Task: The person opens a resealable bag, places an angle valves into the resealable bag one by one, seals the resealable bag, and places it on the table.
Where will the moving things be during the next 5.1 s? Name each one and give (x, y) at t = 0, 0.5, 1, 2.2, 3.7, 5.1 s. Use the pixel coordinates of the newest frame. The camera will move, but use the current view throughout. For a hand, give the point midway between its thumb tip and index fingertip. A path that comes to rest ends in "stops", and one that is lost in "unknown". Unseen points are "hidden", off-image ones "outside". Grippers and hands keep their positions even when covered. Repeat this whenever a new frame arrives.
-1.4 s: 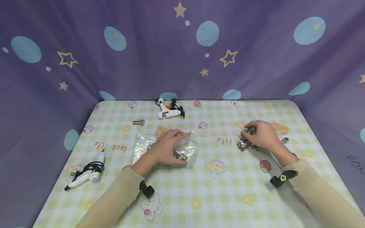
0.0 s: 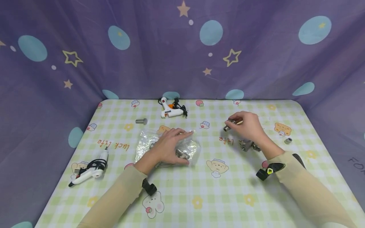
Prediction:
silver angle valve: (230, 125) (213, 132) (198, 140) hidden hidden hidden
silver angle valve: (246, 145) (246, 145) (246, 145) (246, 145) (244, 145) (238, 138)
right hand: (223, 122) (205, 129) (191, 138) (186, 146) (235, 132) (230, 137)

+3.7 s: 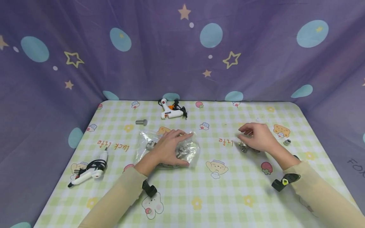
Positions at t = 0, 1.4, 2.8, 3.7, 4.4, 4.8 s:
silver angle valve: (244, 146) (237, 139) (191, 148) (182, 152) hidden hidden
right hand: (234, 133) (230, 138) (186, 152) (183, 154) (205, 137) (225, 131)

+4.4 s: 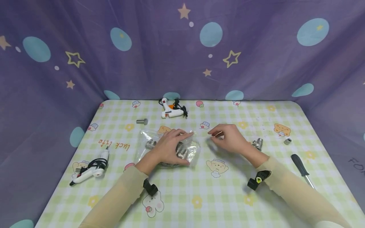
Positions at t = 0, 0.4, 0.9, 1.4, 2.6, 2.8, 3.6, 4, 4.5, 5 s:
silver angle valve: (258, 144) (258, 144) (258, 144) (257, 143) (244, 138) (237, 136) (209, 139) (197, 146) (194, 148) (190, 150)
right hand: (206, 136) (226, 130) (243, 133) (248, 140) (239, 138) (232, 136) (202, 141) (192, 146) (187, 149) (185, 150)

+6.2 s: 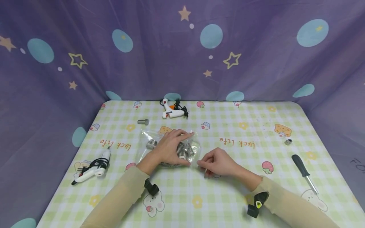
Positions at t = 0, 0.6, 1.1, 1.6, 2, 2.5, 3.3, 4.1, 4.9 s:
clear resealable plastic bag: (170, 149) (171, 150) (174, 151) (177, 150) (192, 144) (201, 139) (207, 128) (207, 133) (207, 137)
left hand: (189, 148) (189, 143) (191, 132) (183, 123) (180, 116) (179, 110) (175, 112) (182, 118) (184, 119)
right hand: (194, 166) (190, 169) (194, 170) (206, 161) (222, 143) (230, 126) (234, 112) (231, 114) (188, 119)

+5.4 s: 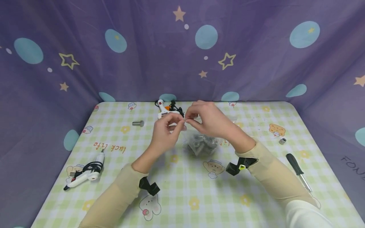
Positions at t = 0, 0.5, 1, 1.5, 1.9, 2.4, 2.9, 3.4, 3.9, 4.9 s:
left hand: (180, 121) (180, 120) (184, 122) (185, 122) (187, 121) (185, 121) (184, 121) (182, 120) (185, 119) (193, 117)
right hand: (182, 121) (185, 120) (187, 121) (193, 122) (193, 120) (195, 122) (201, 121) (206, 120) (213, 119) (215, 119)

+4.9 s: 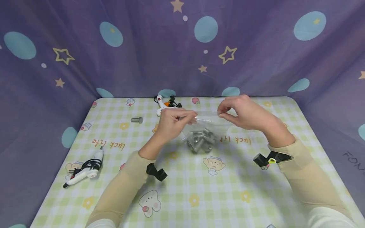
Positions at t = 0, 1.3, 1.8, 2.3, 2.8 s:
clear resealable plastic bag: (204, 132) (206, 133) (206, 140) (208, 148) (207, 140)
left hand: (192, 114) (187, 116) (187, 115) (193, 149) (189, 133)
right hand: (215, 116) (231, 120) (223, 113) (213, 150) (213, 134)

